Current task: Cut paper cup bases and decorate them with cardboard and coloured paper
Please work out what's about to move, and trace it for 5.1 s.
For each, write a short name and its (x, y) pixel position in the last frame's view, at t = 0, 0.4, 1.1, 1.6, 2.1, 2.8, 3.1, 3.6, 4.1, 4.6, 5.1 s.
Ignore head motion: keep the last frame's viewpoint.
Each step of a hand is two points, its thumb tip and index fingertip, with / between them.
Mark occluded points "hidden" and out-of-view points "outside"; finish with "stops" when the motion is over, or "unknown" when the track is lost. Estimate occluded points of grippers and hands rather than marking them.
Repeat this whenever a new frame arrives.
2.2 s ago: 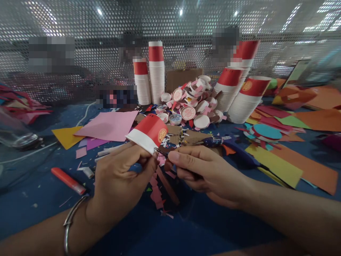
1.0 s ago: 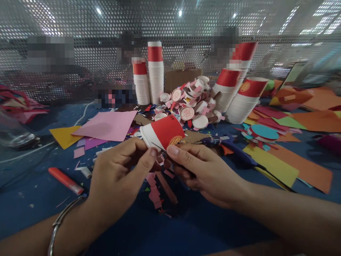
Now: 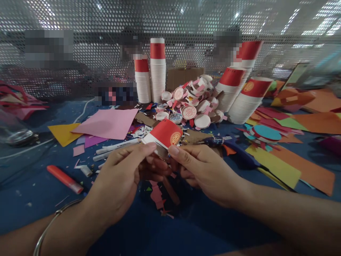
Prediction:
left hand: (160, 144)/(162, 159) (161, 145)/(159, 158) (159, 146)/(155, 157) (161, 146)/(161, 151) (162, 146)/(166, 147) (155, 137)/(155, 146) (158, 141)/(155, 150) (159, 142)/(154, 151) (159, 144)/(157, 153) (161, 145)/(160, 153) (160, 144)/(157, 151)
right hand: (165, 147)/(177, 170) (166, 146)/(177, 170) (166, 147)/(179, 171) (166, 148)/(179, 170) (167, 147)/(181, 170) (169, 147)/(184, 169) (167, 150)/(181, 170) (167, 152)/(181, 171) (167, 148)/(182, 171) (166, 146)/(180, 171) (163, 145)/(175, 170)

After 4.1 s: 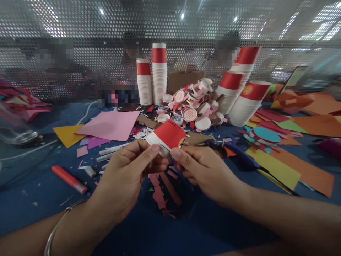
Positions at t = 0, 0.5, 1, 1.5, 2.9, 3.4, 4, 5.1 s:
red and white paper cup: (167, 138) (167, 139) (165, 137) (167, 136) (161, 132) (167, 134) (166, 133) (158, 130)
small metal snips: (170, 151) (169, 151) (167, 149) (167, 149) (166, 149) (167, 148) (168, 149) (166, 145)
left hand: (162, 145)/(160, 154) (164, 146)/(163, 153) (162, 145)/(160, 152) (164, 144)/(162, 151) (152, 135)/(151, 140) (162, 142)/(159, 149) (163, 142)/(160, 147) (156, 137)/(152, 142)
right hand: (169, 149)/(184, 171) (168, 147)/(182, 171) (166, 146)/(177, 170) (167, 146)/(176, 170) (166, 149)/(179, 169) (167, 149)/(177, 167) (164, 147)/(175, 167) (163, 146)/(175, 166)

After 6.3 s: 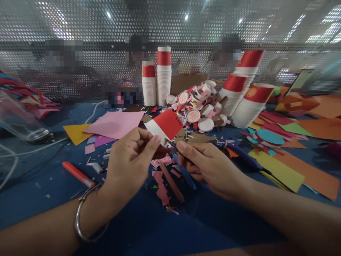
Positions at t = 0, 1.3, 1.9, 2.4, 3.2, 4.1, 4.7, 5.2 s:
red and white paper cup: (165, 127) (171, 139) (171, 139) (169, 138) (169, 138) (161, 124) (169, 129) (170, 134)
left hand: (163, 136)/(159, 143) (173, 148)/(173, 158) (163, 137)/(165, 142) (164, 139)/(162, 149) (165, 142)/(164, 153) (162, 143)/(161, 151) (165, 139)/(168, 150) (165, 141)/(162, 151)

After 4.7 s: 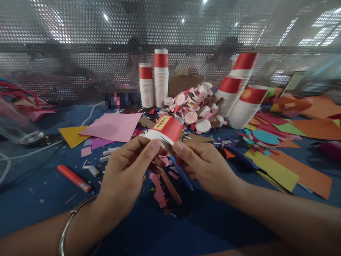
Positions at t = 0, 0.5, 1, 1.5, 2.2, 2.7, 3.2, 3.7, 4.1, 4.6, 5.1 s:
red and white paper cup: (165, 132) (167, 136) (167, 136) (169, 137) (163, 136) (162, 137) (162, 136) (161, 124) (166, 126) (172, 133) (171, 135)
small metal snips: (170, 145) (169, 148) (170, 150) (170, 149) (169, 152) (169, 152) (170, 153) (171, 148) stops
left hand: (161, 141)/(165, 152) (161, 143)/(159, 154) (169, 152)/(167, 162) (158, 133)/(160, 142) (157, 142)/(156, 153) (159, 145)/(159, 158) (160, 146)/(159, 162) (156, 145)/(152, 154) (159, 141)/(157, 151) (172, 150)/(171, 159) (174, 152)/(171, 161)
right hand: (173, 143)/(183, 166) (168, 147)/(179, 170) (170, 150)/(182, 171) (169, 151)/(182, 171) (170, 150)/(182, 173) (171, 152)/(182, 175) (170, 153)/(185, 175) (175, 149)/(185, 177) (175, 147)/(186, 170) (173, 150)/(174, 168) (173, 151)/(183, 169)

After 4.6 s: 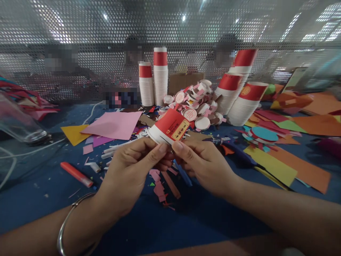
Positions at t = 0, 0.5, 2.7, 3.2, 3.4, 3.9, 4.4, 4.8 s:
red and white paper cup: (169, 129) (169, 132) (175, 126) (176, 125) (175, 124) (174, 125) (172, 128) (168, 128)
small metal snips: (170, 144) (169, 145) (173, 139) (174, 137) (173, 136) (173, 139) (173, 140) (174, 142)
right hand: (171, 145)/(172, 163) (171, 146)/(181, 164) (173, 136)/(181, 156) (176, 134)/(182, 156) (173, 135)/(181, 156) (173, 136)/(182, 156) (174, 137)/(182, 158) (175, 139)/(185, 162)

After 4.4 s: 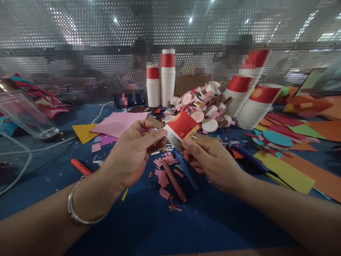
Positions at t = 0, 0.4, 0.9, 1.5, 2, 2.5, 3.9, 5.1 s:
red and white paper cup: (181, 129) (177, 129) (175, 129) (178, 129) (182, 129) (181, 132) (176, 129) (185, 135)
small metal snips: (181, 141) (182, 143) (181, 144) (182, 144) (182, 143) (182, 144) (181, 143) (199, 130)
left hand: (167, 129)/(156, 127) (168, 132)/(145, 133) (172, 136)/(149, 145) (175, 139)/(155, 152) (173, 132)/(156, 136) (175, 140)/(154, 144) (175, 139)/(155, 145) (179, 139)/(171, 129)
right hand: (182, 138)/(189, 160) (184, 140)/(193, 164) (184, 141)/(197, 165) (185, 141)/(199, 164) (184, 140)/(197, 163) (182, 143)/(196, 166) (183, 140)/(197, 162) (185, 141)/(197, 132)

